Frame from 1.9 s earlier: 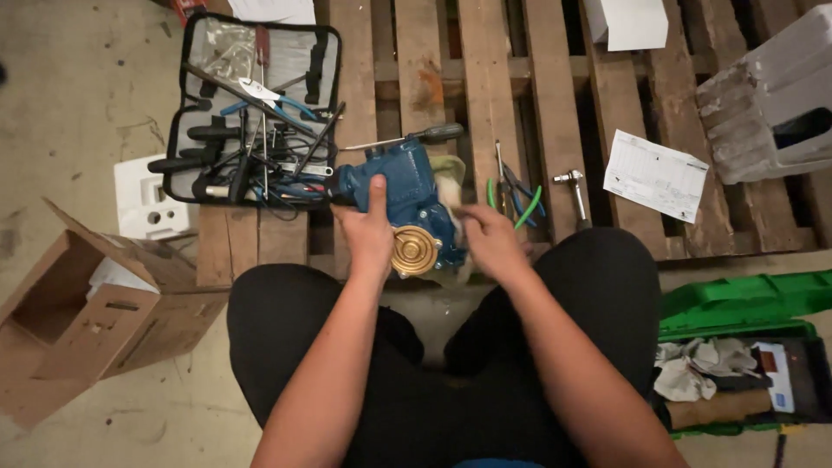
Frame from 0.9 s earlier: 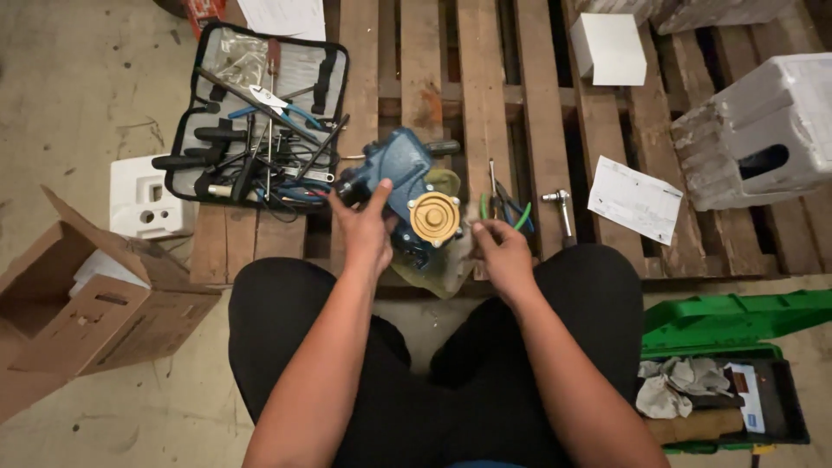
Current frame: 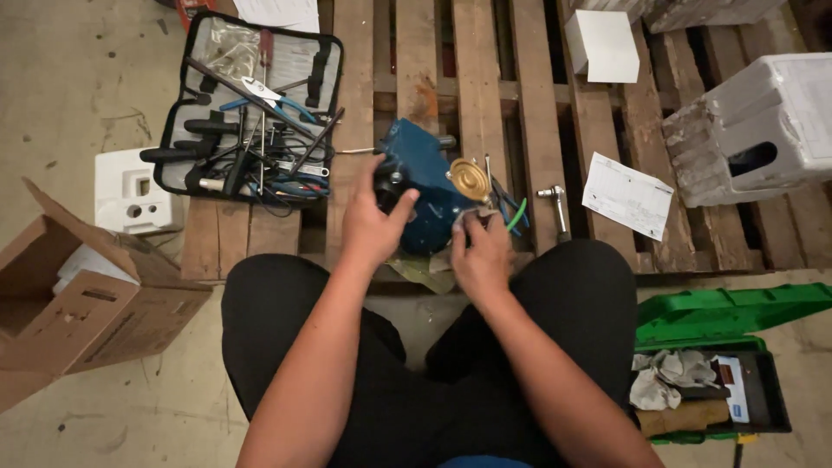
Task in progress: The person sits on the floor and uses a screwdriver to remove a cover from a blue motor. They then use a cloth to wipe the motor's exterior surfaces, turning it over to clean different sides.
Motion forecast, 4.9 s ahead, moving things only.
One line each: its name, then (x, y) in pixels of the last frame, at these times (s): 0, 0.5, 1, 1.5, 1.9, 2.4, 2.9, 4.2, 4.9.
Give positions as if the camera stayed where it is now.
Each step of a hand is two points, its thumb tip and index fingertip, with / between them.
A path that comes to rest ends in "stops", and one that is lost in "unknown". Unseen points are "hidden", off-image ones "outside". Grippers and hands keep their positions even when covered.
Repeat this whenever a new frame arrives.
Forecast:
blue pump motor with brass cover: (429, 192) (434, 184) (433, 176) (433, 181) (431, 189) (428, 194) (411, 186) (424, 192) (420, 189)
small off-white wiping cloth: (468, 222) (475, 221) (459, 205) (444, 207) (431, 241) (462, 244) (463, 231) (470, 208) (464, 198)
left hand: (416, 193)/(380, 159) (431, 197)/(395, 160) (426, 199)/(392, 163) (423, 202)/(386, 168) (421, 201)/(382, 171) (412, 197)/(370, 169) (375, 186)/(336, 168) (400, 194)/(363, 175) (399, 196)/(359, 176)
right hand: (458, 226)/(461, 219) (444, 239)/(452, 231) (440, 228)/(445, 197) (439, 238)/(434, 221) (439, 257)/(437, 249) (459, 248)/(458, 240) (468, 218)/(469, 212) (456, 205)/(462, 200) (453, 222)/(456, 197)

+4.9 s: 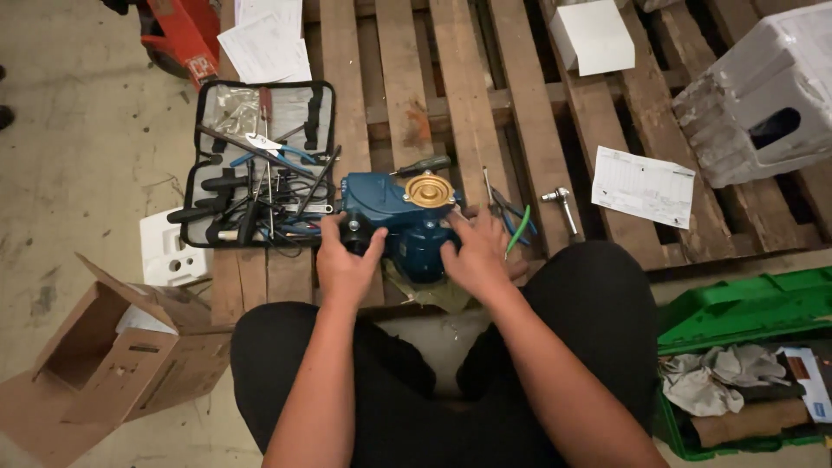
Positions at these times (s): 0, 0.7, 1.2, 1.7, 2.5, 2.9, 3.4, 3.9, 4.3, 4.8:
blue pump motor with brass cover: (406, 221) (406, 223) (408, 213) (407, 213) (408, 217) (403, 224) (408, 222) (424, 229) (418, 243) (415, 251)
small off-white wiping cloth: (455, 221) (453, 233) (426, 224) (427, 226) (457, 242) (456, 246) (464, 266) (468, 267) (460, 256) (459, 265)
left hand: (384, 232)/(345, 218) (389, 235)/(349, 218) (408, 230)/(362, 219) (400, 231)/(356, 219) (393, 236)/(353, 211) (369, 242)/(346, 213) (373, 237)/(354, 204) (393, 216)/(386, 199) (384, 233)/(380, 214) (380, 236)/(381, 216)
right hand: (447, 247)/(447, 221) (441, 240)/(445, 237) (423, 252)/(415, 224) (436, 236)/(440, 227) (444, 246)/(452, 224) (463, 217)/(462, 223) (459, 213)/(451, 223) (457, 234)/(456, 241) (454, 236)/(457, 235) (460, 255)/(462, 233)

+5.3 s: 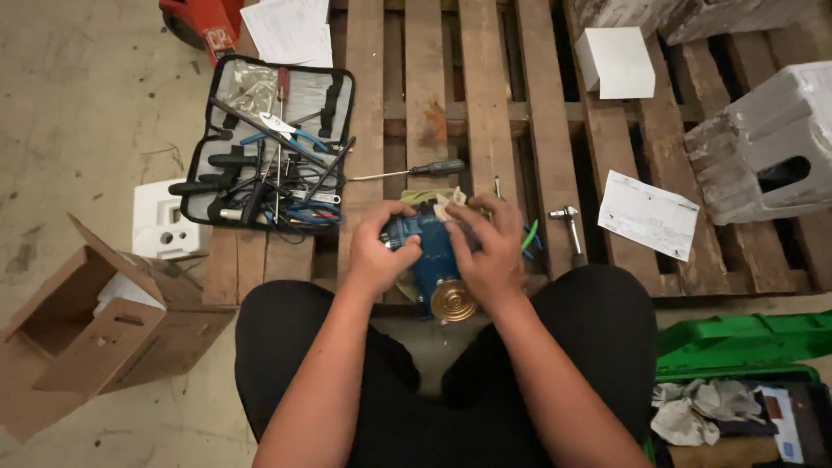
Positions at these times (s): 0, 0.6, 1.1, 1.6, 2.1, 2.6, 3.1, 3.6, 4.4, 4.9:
blue pump motor with brass cover: (433, 257) (439, 249) (447, 189) (432, 214) (423, 218) (413, 222) (417, 221) (421, 223) (389, 223) (413, 230)
small off-white wiping cloth: (450, 204) (457, 192) (491, 181) (463, 223) (449, 227) (402, 185) (401, 194) (410, 163) (395, 230) (440, 251)
left hand: (418, 242)/(412, 213) (412, 208)/(407, 196) (431, 191)/(437, 184) (408, 210)/(413, 208) (395, 224)/(394, 215) (396, 230)/(392, 216) (395, 230)/(391, 215) (395, 230)/(390, 213) (367, 194)/(361, 200) (366, 182)/(366, 185)
right hand: (442, 226)/(445, 211) (474, 187)/(469, 195) (497, 195)/(486, 181) (470, 236)/(461, 217) (453, 231)/(451, 226) (412, 204)/(421, 202) (419, 204)/(420, 203) (422, 184)/(431, 172) (404, 240)/(407, 232) (453, 252)/(451, 242)

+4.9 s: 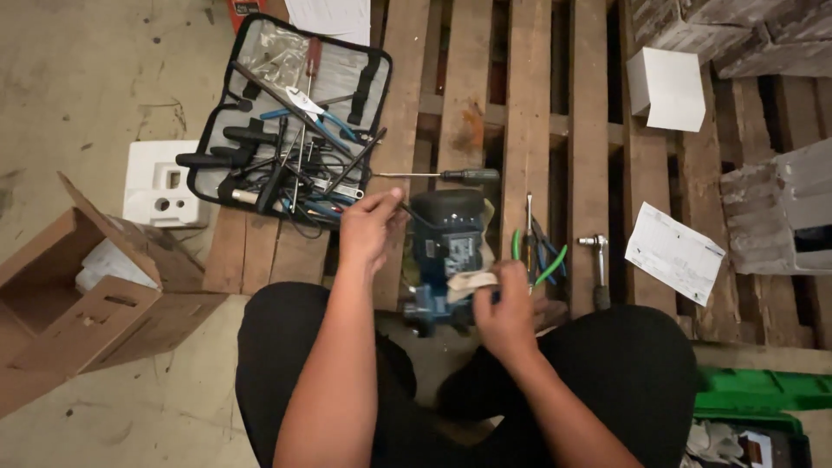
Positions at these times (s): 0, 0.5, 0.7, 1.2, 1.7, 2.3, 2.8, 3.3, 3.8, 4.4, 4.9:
blue pump motor with brass cover: (445, 255) (454, 265) (453, 267) (456, 273) (455, 273) (455, 274) (456, 275) (456, 276) (453, 273) stops
small off-white wiping cloth: (471, 282) (489, 286) (494, 285) stops
left hand: (399, 193)/(397, 196) (403, 210)/(407, 204) (402, 215)/(405, 206) (391, 217)/(387, 209) (379, 216)/(379, 218) (397, 230)/(390, 213) (391, 219)/(396, 214) (383, 214)/(391, 214) (398, 224)/(397, 217) (388, 217)/(388, 213) (448, 304)/(424, 285)
right hand: (484, 286)/(485, 275) (500, 290)/(504, 284) (503, 288)/(508, 284) (508, 292)/(514, 284) stops

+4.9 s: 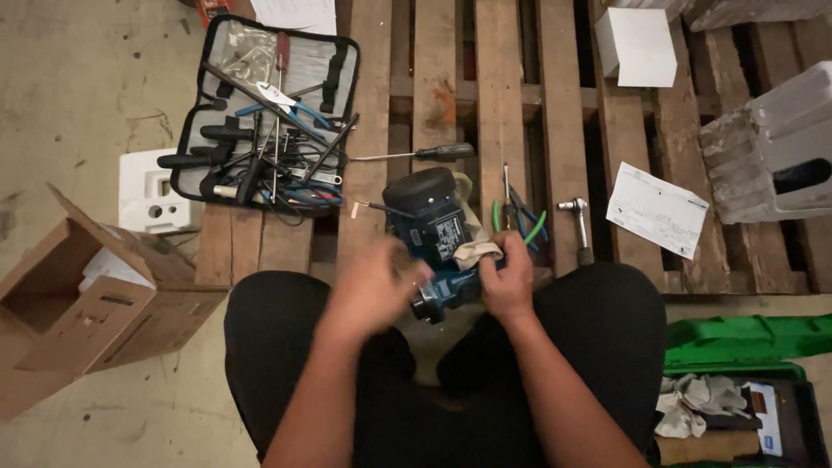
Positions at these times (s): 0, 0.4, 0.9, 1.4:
blue pump motor with brass cover: (432, 238) (430, 233) (440, 216) (439, 216)
small off-white wiping cloth: (476, 252) (473, 250) (481, 207) (477, 209)
left hand: (421, 269)/(400, 255) (451, 307)/(419, 270) (458, 266)/(424, 238) (452, 265)/(420, 245)
right hand: (487, 256)/(487, 249) (485, 252)/(485, 246) (495, 209)/(494, 204) (497, 211)/(490, 208)

